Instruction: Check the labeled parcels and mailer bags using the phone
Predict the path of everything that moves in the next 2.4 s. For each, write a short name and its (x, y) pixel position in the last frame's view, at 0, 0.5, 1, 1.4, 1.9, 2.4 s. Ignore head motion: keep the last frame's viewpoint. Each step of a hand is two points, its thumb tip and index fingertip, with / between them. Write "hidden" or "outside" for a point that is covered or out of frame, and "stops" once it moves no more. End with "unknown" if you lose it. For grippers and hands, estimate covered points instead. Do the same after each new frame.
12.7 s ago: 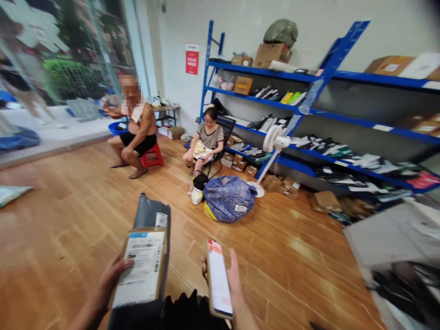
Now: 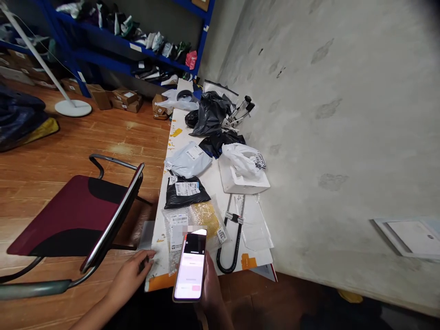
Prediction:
smartphone: (190, 266) (174, 263) (173, 262) (174, 260) (189, 261) (217, 274)
small black mailer with white labels: (186, 192) (186, 192) (186, 192) (186, 192) (188, 190) (208, 224)
left hand: (154, 258)/(156, 254) (147, 265)/(151, 260) (146, 264)/(151, 261) (151, 258)/(154, 253) (176, 192)/(171, 200) (207, 248)/(199, 260)
right hand: (204, 248)/(187, 253) (191, 245)/(170, 249) (191, 244)/(169, 249) (191, 242)/(170, 246) (205, 245)/(184, 249) (237, 267)/(218, 260)

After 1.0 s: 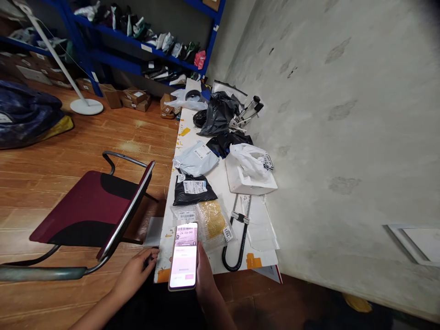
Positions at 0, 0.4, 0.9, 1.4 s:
smartphone: (184, 256) (184, 254) (198, 255) (225, 270)
small black mailer with white labels: (194, 189) (194, 189) (196, 188) (215, 222)
left hand: (157, 256)/(160, 254) (161, 251)/(164, 247) (184, 190)/(179, 197) (214, 244)/(206, 256)
right hand: (201, 239)/(179, 243) (200, 238)/(180, 240) (214, 241)/(193, 245) (245, 265)/(225, 257)

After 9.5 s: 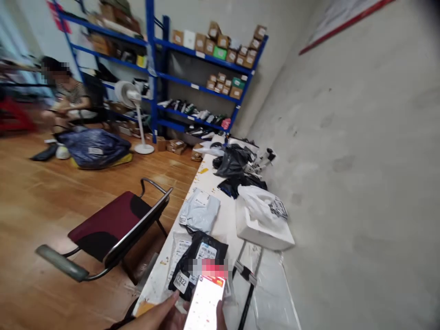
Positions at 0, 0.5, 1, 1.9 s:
smartphone: (206, 301) outside outside outside
left hand: (175, 288)/(182, 308) outside/(47, 311) unknown
right hand: (217, 296)/(198, 291) (44, 288)/(62, 279) unknown

